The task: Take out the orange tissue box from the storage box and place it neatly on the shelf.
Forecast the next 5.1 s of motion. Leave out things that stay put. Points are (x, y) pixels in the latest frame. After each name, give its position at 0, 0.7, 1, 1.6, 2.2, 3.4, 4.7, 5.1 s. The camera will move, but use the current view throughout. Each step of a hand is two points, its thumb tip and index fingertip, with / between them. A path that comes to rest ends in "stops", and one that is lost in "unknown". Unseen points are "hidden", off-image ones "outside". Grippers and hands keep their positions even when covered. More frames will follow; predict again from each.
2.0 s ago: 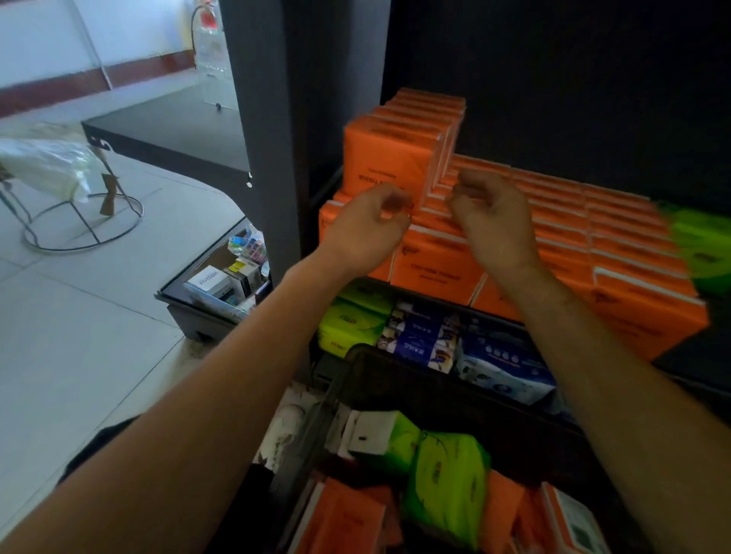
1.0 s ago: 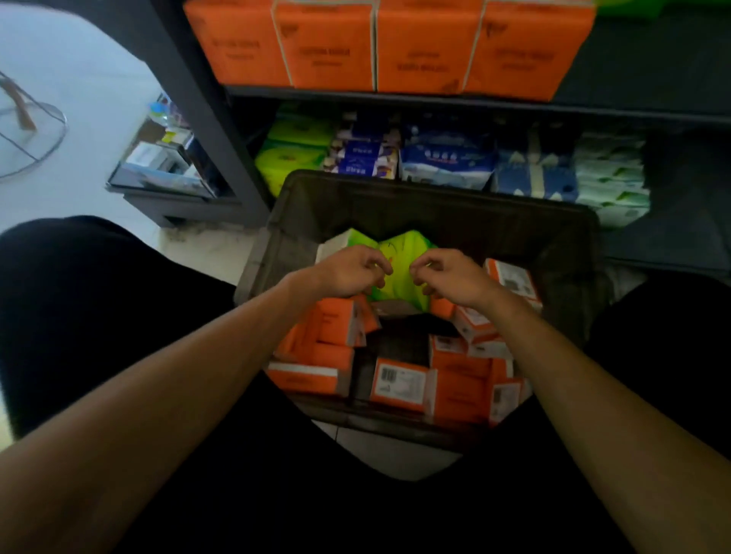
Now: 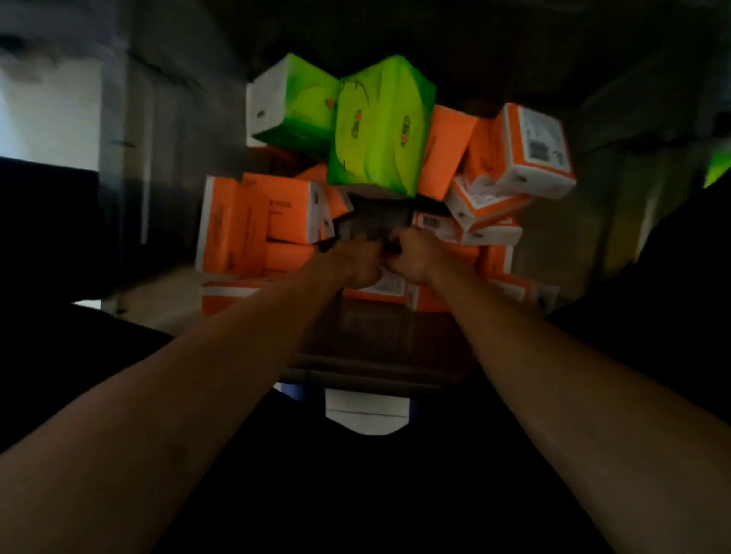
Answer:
orange tissue pack: (379, 286) (369, 279) (360, 256) (344, 158) hidden hidden hidden hidden
left hand: (376, 271)/(384, 244) (360, 277)/(371, 251) (358, 254)/(355, 231) (311, 187)/(319, 120) unknown
right hand: (382, 261)/(388, 249) (385, 279)/(387, 252) (380, 240)/(390, 245) (376, 112)/(370, 134) unknown

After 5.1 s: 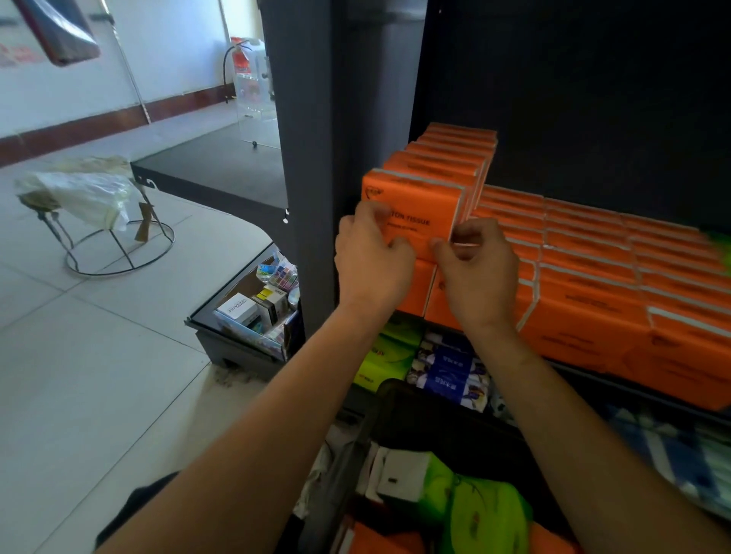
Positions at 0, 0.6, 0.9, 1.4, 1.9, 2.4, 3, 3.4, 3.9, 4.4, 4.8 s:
orange tissue pack: outside outside outside outside outside outside outside outside outside (516, 544) (583, 407)
left hand: (399, 239)/(394, 207) (411, 229)/(423, 233) (424, 239)/(436, 247) (467, 306)/(493, 308) (499, 452)/(517, 463) outside outside outside outside (497, 518)/(482, 507) (544, 412)/(537, 377)
right hand: (437, 233)/(453, 226) (453, 253)/(450, 256) (461, 255)/(454, 258) (509, 312)/(498, 318) (541, 467)/(522, 472) outside outside outside outside outside/(532, 538) (645, 423)/(634, 411)

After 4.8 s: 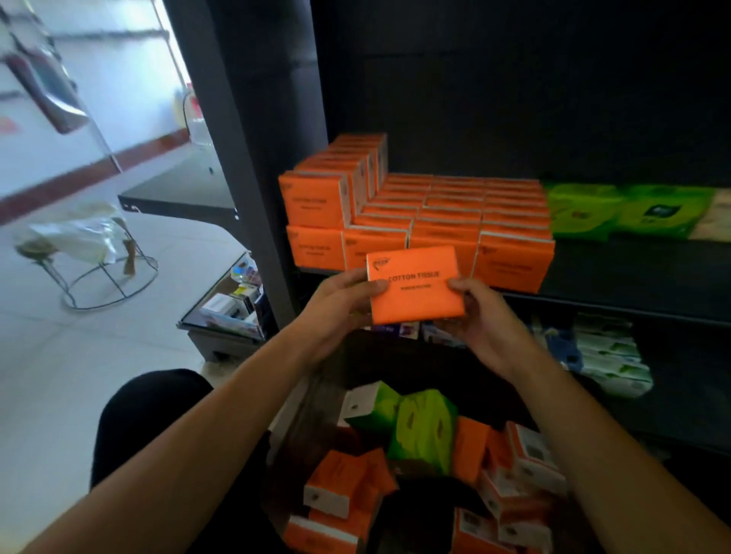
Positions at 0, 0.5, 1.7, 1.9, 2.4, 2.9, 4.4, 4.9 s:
orange tissue pack: (416, 284) (411, 202) (412, 146) (414, 154) stops
left hand: (385, 285)/(389, 272) (381, 192)/(387, 179) (431, 172)/(417, 152) (432, 176)/(415, 153) (423, 171)/(415, 161) (429, 148)/(433, 153) (390, 497)/(391, 508) (420, 509)/(424, 516)
right hand: (447, 284)/(442, 279) (439, 195)/(438, 193) (430, 149)/(438, 149) (432, 151)/(440, 154) (437, 156)/(434, 164) (452, 154)/(446, 157) (438, 496)/(441, 503) (462, 468)/(494, 471)

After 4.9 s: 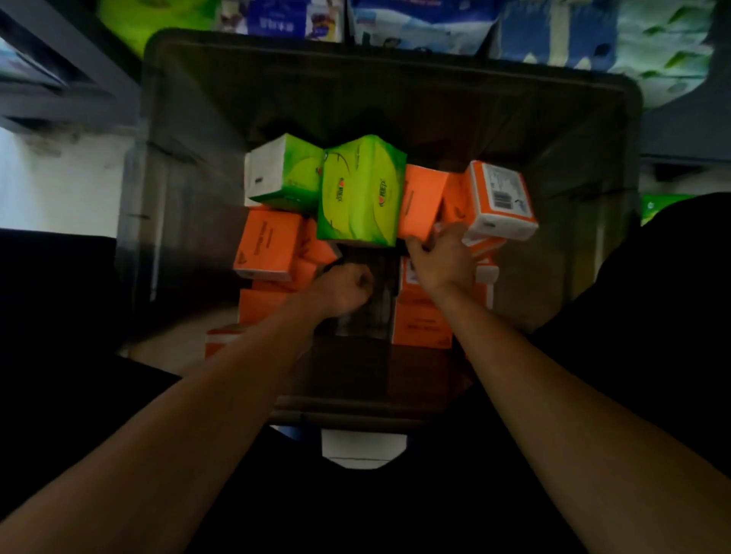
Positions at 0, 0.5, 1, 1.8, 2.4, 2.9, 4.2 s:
orange tissue pack: (420, 202) (420, 205) (421, 227) (373, 117) outside hidden hidden
left hand: (363, 286)/(369, 287) (362, 286)/(366, 288) (367, 257)/(373, 257) (328, 107)/(331, 83) unknown
right hand: (412, 237)/(449, 232) (400, 230)/(424, 231) (411, 234)/(432, 218) (401, 125)/(415, 88) unknown

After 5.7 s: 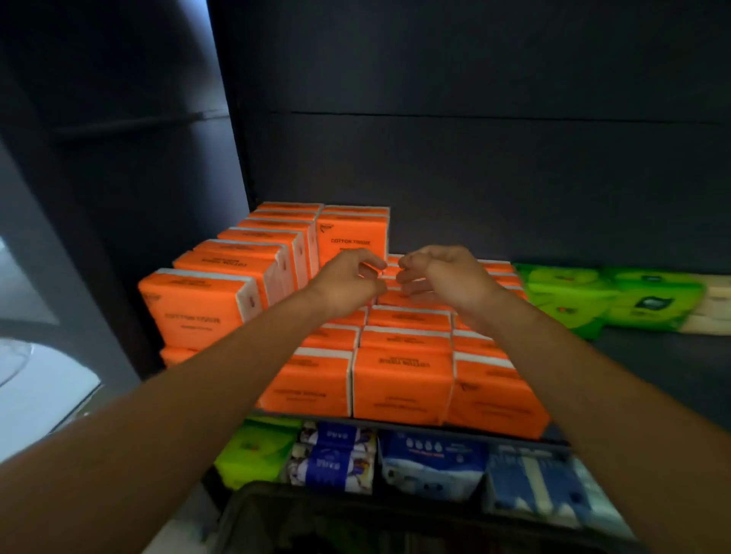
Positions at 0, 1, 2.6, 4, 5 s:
orange tissue pack: outside outside outside outside (358, 261)
left hand: (383, 287)/(387, 267) outside outside outside/(303, 544) (344, 303)/(341, 263)
right hand: (404, 261)/(394, 266) outside outside outside (385, 256)/(396, 251)

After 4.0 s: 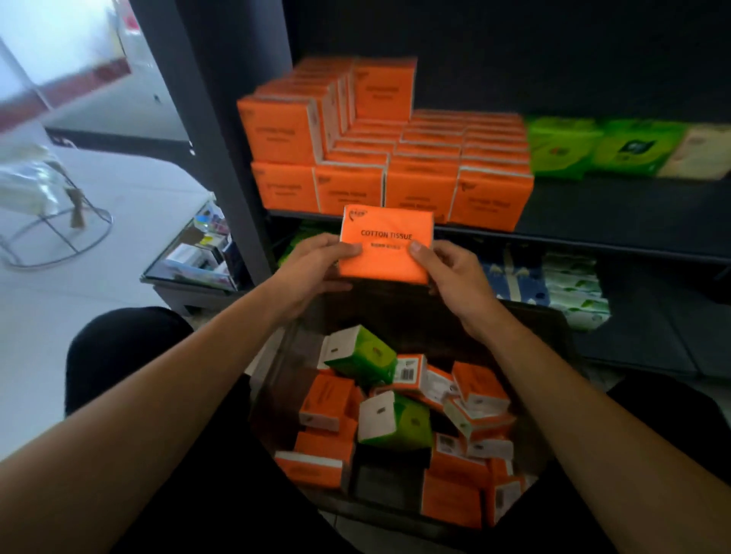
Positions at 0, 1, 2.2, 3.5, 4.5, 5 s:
orange tissue pack: (386, 243) (391, 88) (380, 91) hidden hidden hidden
orange tissue pack: (480, 387) hidden hidden hidden (478, 381) (464, 396)
left hand: (359, 246)/(359, 245) (381, 118)/(379, 89) (392, 109)/(404, 101) (413, 364)/(423, 369) (444, 383)/(452, 379) (458, 385)/(446, 379)
right hand: (414, 244)/(410, 255) (412, 89)/(421, 88) (417, 106)/(415, 112) (448, 376)/(444, 384) (483, 390)/(492, 385) (479, 384)/(478, 396)

